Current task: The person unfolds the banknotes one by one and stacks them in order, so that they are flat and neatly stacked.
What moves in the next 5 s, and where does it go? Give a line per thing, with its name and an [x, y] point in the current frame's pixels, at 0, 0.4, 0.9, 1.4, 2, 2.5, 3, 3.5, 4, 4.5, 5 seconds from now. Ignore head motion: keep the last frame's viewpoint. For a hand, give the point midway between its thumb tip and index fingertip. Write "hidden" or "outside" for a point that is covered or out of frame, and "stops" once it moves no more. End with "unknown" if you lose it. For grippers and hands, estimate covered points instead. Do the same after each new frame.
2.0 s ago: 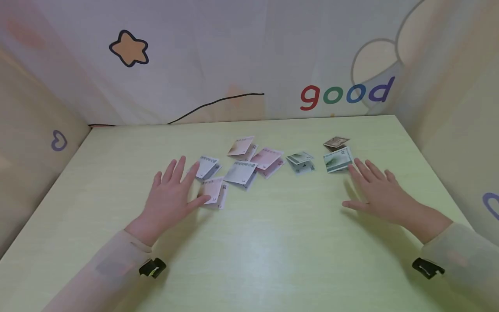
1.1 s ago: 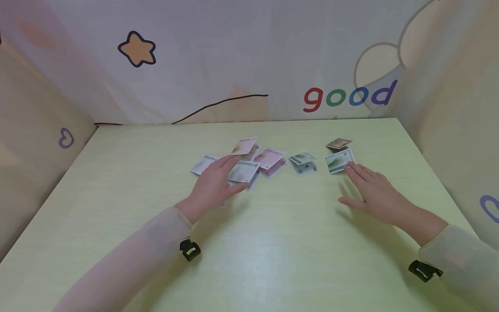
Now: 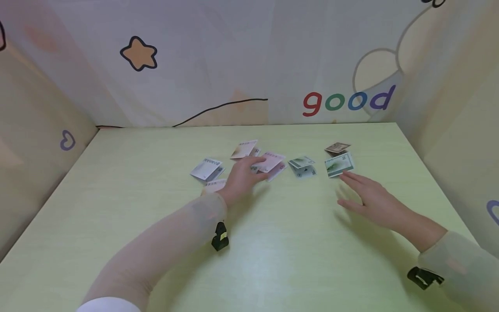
pink 100 banknote: [271, 165] [271, 165] [271, 165] [272, 165] [272, 171] [274, 175] [280, 184] [282, 188] [284, 193] [280, 193] [281, 200]
left hand: [269, 166] [270, 168] [270, 170] [268, 161] [264, 156] [264, 161] [268, 167] [270, 171] [272, 175] [268, 176] [257, 192]

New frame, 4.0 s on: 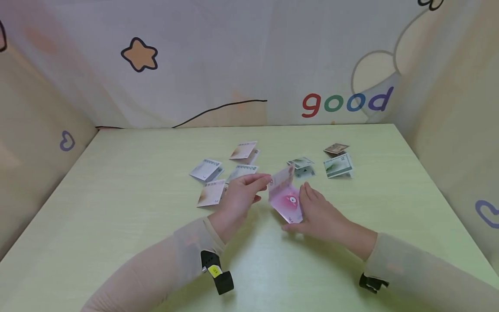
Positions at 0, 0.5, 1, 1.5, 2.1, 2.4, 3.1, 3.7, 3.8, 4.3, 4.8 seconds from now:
pink 100 banknote: [284, 193] [280, 193] [280, 201] [281, 211] [278, 219] stops
left hand: [272, 175] [267, 177] [257, 192] [276, 212] [276, 236] [279, 240] [281, 244] unknown
right hand: [292, 203] [293, 199] [298, 201] [296, 209] [297, 219] [295, 223] [291, 230] [289, 228] [288, 228] [285, 227] [286, 223]

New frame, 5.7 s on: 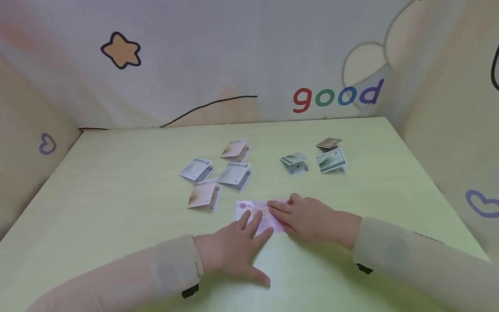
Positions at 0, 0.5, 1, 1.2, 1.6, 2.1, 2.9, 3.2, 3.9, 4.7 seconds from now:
left hand: [274, 248] [274, 249] [275, 246] [274, 244] [271, 242] [256, 235] [242, 218] [223, 195] [202, 176] [202, 176]
right hand: [277, 216] [274, 215] [276, 214] [277, 215] [287, 224] [289, 224] stops

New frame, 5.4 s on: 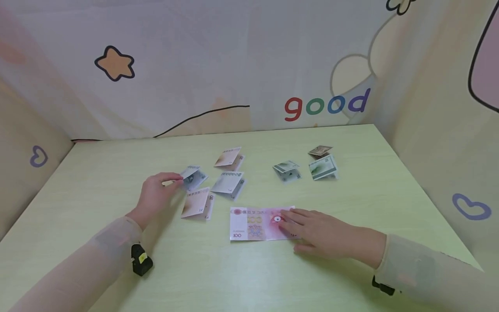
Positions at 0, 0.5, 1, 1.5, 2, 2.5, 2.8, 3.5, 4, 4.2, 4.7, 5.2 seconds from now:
green 50 banknote: [193, 178] [185, 175] [174, 165] [184, 162] [200, 167] [222, 178] [229, 184] [245, 195] [258, 200] [260, 202] stops
left hand: [190, 179] [177, 167] [160, 154] [168, 153] [183, 157] [203, 167] [210, 171] [225, 182] [236, 191] [238, 193] [238, 198] [234, 198]

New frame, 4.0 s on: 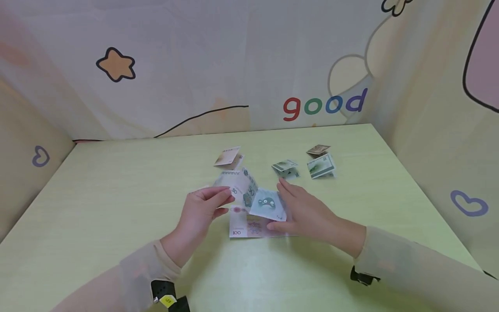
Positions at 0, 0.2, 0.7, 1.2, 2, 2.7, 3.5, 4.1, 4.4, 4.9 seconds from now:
green 50 banknote: [257, 198] [259, 200] [258, 203] [259, 202] [256, 209] [256, 212] [258, 209] [259, 209] [262, 209] [263, 214]
left hand: [235, 189] [237, 191] [237, 196] [233, 196] [246, 205] [256, 210] [259, 207] [259, 206] [261, 205] [265, 211]

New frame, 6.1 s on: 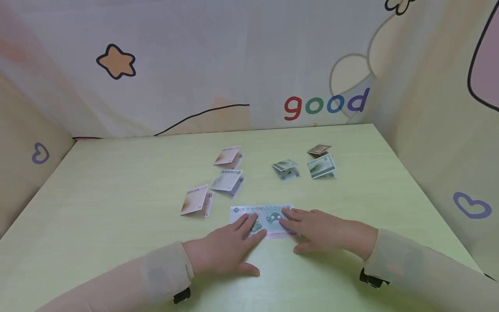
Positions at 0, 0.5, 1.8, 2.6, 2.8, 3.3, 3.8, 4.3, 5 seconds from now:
left hand: [266, 243] [266, 247] [267, 239] [240, 194] [237, 191] [237, 185] [236, 184] [230, 180] [221, 161]

